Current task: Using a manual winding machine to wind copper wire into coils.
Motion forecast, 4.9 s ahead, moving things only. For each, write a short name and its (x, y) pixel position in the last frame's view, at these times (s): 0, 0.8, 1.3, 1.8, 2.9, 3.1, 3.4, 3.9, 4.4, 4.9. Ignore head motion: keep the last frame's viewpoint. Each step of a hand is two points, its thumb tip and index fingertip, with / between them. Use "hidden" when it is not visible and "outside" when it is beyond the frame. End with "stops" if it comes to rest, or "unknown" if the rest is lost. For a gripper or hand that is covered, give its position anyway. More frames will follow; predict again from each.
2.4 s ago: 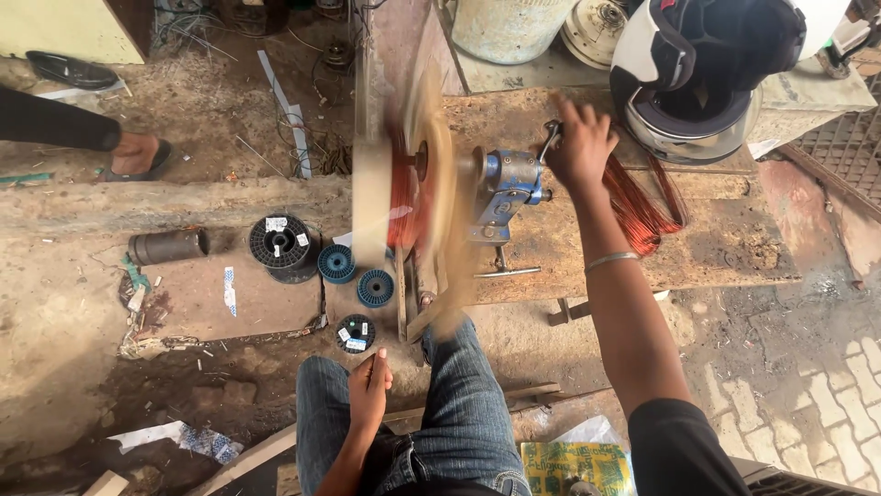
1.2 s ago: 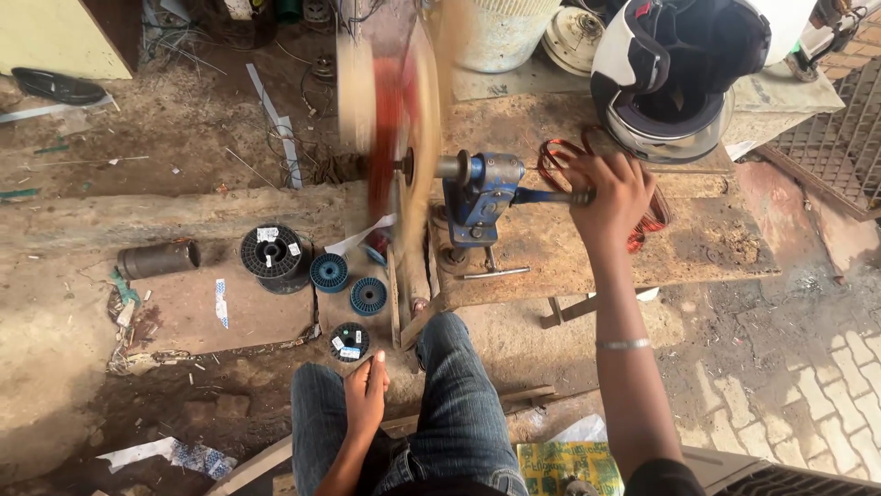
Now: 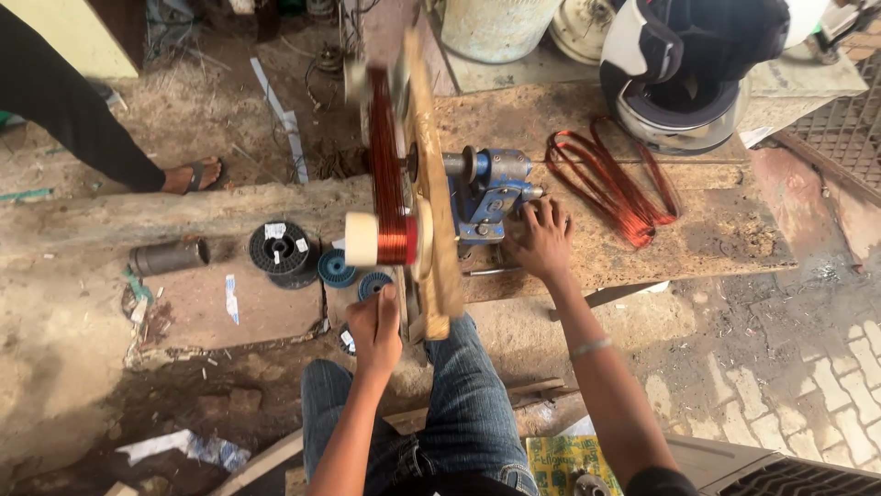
wooden winding frame with spools: (424, 200) (423, 172) (399, 168) (407, 157) stops
copper wire coil: (388, 172) (399, 182) (395, 156) (387, 152) (370, 130) (373, 132) (376, 133) (381, 137) (377, 143) (372, 151)
left hand: (387, 293)/(385, 331) (403, 196)/(410, 160) (397, 138)/(397, 129) (402, 171)/(400, 132) (334, 103)/(351, 114) (329, 112)/(356, 116) (331, 106)/(356, 108) (383, 161)/(377, 166) (390, 141)/(387, 216) (398, 245)/(397, 244)
right hand: (503, 237)/(525, 204) (473, 129)/(473, 128) (356, 113)/(390, 81) unknown

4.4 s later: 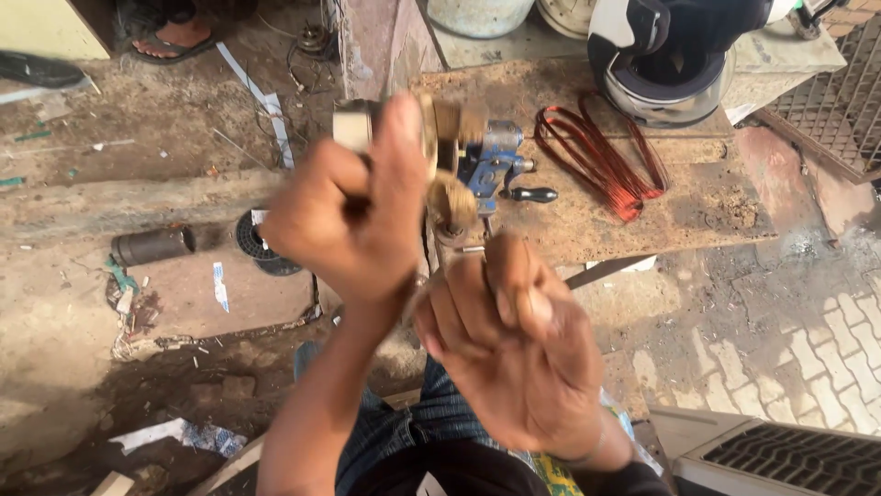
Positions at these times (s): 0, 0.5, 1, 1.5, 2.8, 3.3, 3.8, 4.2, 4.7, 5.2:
wooden winding frame with spools: (438, 145) (438, 145) (412, 106) (422, 97) (422, 121) stops
copper wire coil: (385, 130) (382, 137) (367, 85) (374, 58) (299, 178) (398, 334) (310, 299) (426, 329) (422, 374) (403, 377)
left hand: (402, 126)/(399, 205) (411, 233)/(409, 233) (345, 73)/(357, 79) (359, 83)/(367, 91) (230, 67)/(262, 122) (390, 253)/(389, 261) (401, 289)/(400, 278) (419, 276)/(417, 272) (390, 288)/(408, 273) (405, 288)/(409, 285)
right hand: (540, 291)/(522, 312) (535, 279)/(539, 277) outside/(485, 22) (473, 76)/(464, 89) (359, 238)/(326, 252) (421, 250)/(418, 255) (432, 273)/(426, 264) (431, 253)/(437, 258) (438, 279)/(416, 273) (421, 278)/(431, 270)

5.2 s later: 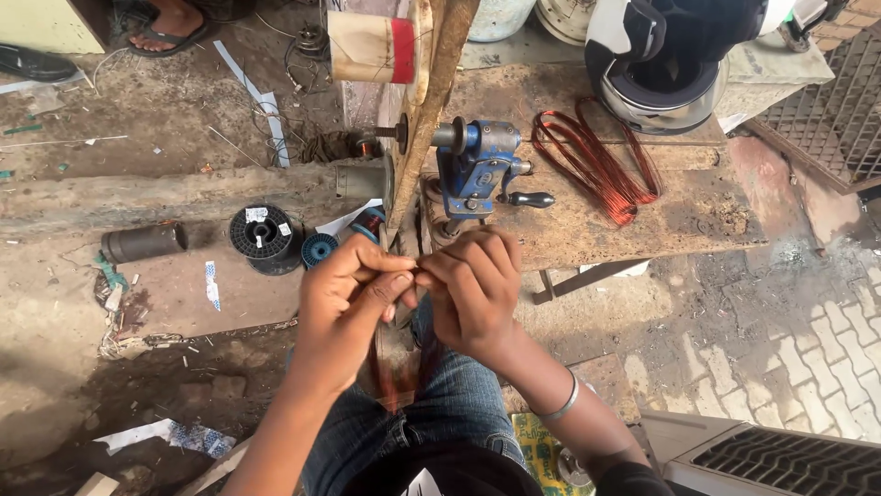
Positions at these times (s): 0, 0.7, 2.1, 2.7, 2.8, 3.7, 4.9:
blue winder crank with black handle: (526, 198) (526, 198) (516, 189) (525, 213) (530, 210) (539, 123) (527, 225)
wooden winding frame with spools: (423, 110) (423, 110) (406, 163) (414, 151) (412, 128) (418, 152) (409, 138)
copper wire coil: (399, 358) (416, 304) (588, 148) stops
copper wire coil: hidden hidden (369, 231) (378, 201) (380, 133) (381, 167) (377, 121)
left hand: (401, 275)/(405, 272) (319, 266)/(310, 257) (380, 288)/(393, 301) (389, 343)/(396, 365) (384, 338)/(391, 360) (375, 337)/(383, 358) (380, 334)/(384, 360)
right hand: (418, 263)/(428, 256) (448, 314)/(449, 306) (486, 212)/(508, 189) (504, 229)/(530, 231) (513, 216)/(536, 226) (556, 65)/(555, 79) (527, 231)/(530, 228)

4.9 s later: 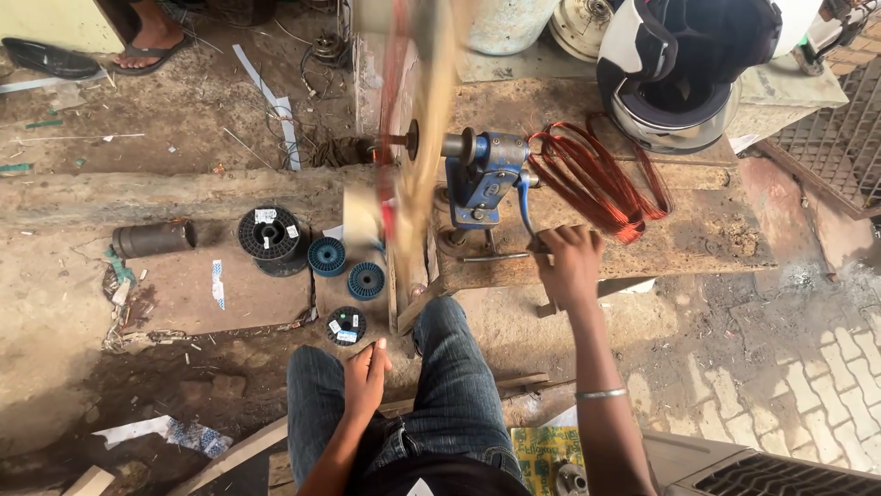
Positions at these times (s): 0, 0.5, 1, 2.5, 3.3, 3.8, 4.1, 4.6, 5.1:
blue winder crank with black handle: (535, 240) (573, 180) (549, 119) (575, 168) (530, 182) (532, 240) (565, 219) (567, 126) (529, 181)
wooden winding frame with spools: (420, 149) (421, 141) (430, 147) (433, 173) (422, 153) (430, 149) (419, 143) (425, 154) (429, 170)
copper wire coil: (390, 131) (388, 116) (389, 155) (401, 166) (389, 117) (399, 145) (386, 127) (389, 128) (392, 154)
right hand: (536, 245)/(538, 243) (586, 154)/(583, 155) (544, 119)/(554, 95) (592, 131)/(587, 145) (511, 187)/(523, 169) (525, 244)/(534, 243) (575, 202)/(576, 205) (574, 115)/(587, 76) (516, 188)/(524, 165)

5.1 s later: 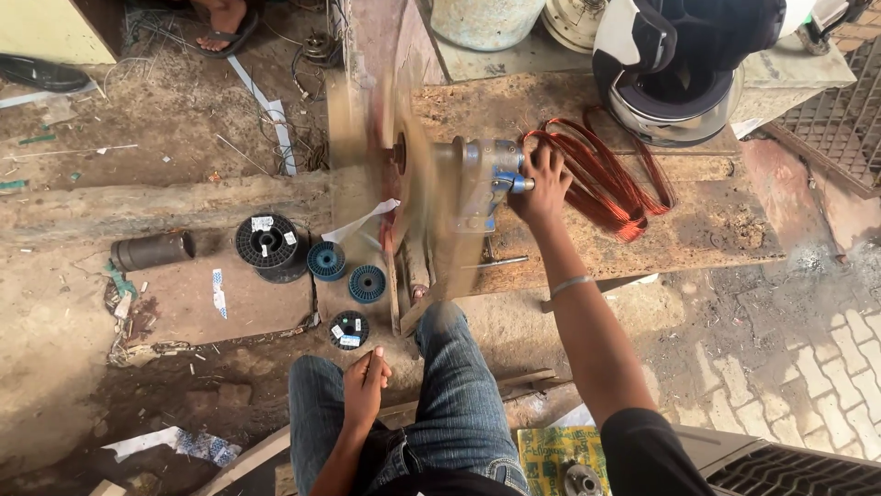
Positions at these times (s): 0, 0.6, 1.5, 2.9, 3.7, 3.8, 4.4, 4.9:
blue winder crank with black handle: (526, 179) (537, 248) (532, 140) (556, 135) (511, 224) (518, 235) (572, 154) (529, 164)
wooden winding frame with spools: (424, 172) (417, 178) (412, 153) (420, 163) (411, 154) (402, 154) (415, 186) (422, 181)
copper wire coil: (385, 158) (389, 177) (396, 151) (390, 162) (377, 148) (363, 141) (379, 170) (386, 175)
right hand: (514, 186)/(521, 163) (528, 255)/(542, 247) (540, 129)/(540, 99) (564, 105)/(567, 97) (500, 229)/(515, 229) (518, 240)/(524, 241) (573, 130)/(577, 124) (524, 162)/(526, 131)

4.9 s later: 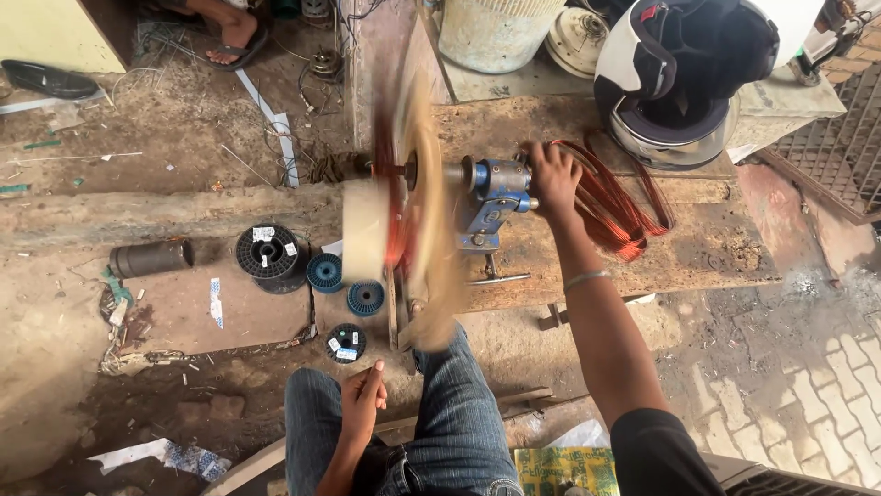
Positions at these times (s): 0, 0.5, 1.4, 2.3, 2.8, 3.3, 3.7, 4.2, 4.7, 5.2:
blue winder crank with black handle: (533, 179) (521, 247) (553, 144) (534, 256) (573, 176) (531, 177) (520, 227) (568, 220) (544, 140) (519, 218)
wooden winding frame with spools: (427, 193) (421, 178) (430, 180) (425, 168) (427, 174) (426, 174) (428, 175) (427, 160) (430, 174) (425, 164)
copper wire coil: (392, 186) (403, 175) (388, 172) (388, 143) (391, 149) (389, 148) (389, 162) (403, 152) (393, 148) (409, 158)
right hand: (528, 177)/(531, 147) (512, 263)/(524, 253) (537, 140)/(555, 103) (525, 265)/(538, 261) (579, 144)/(587, 133) (538, 173)/(534, 132) (508, 255)/(525, 225) (582, 200)/(584, 205) (517, 142)/(541, 117) (498, 253)/(517, 222)

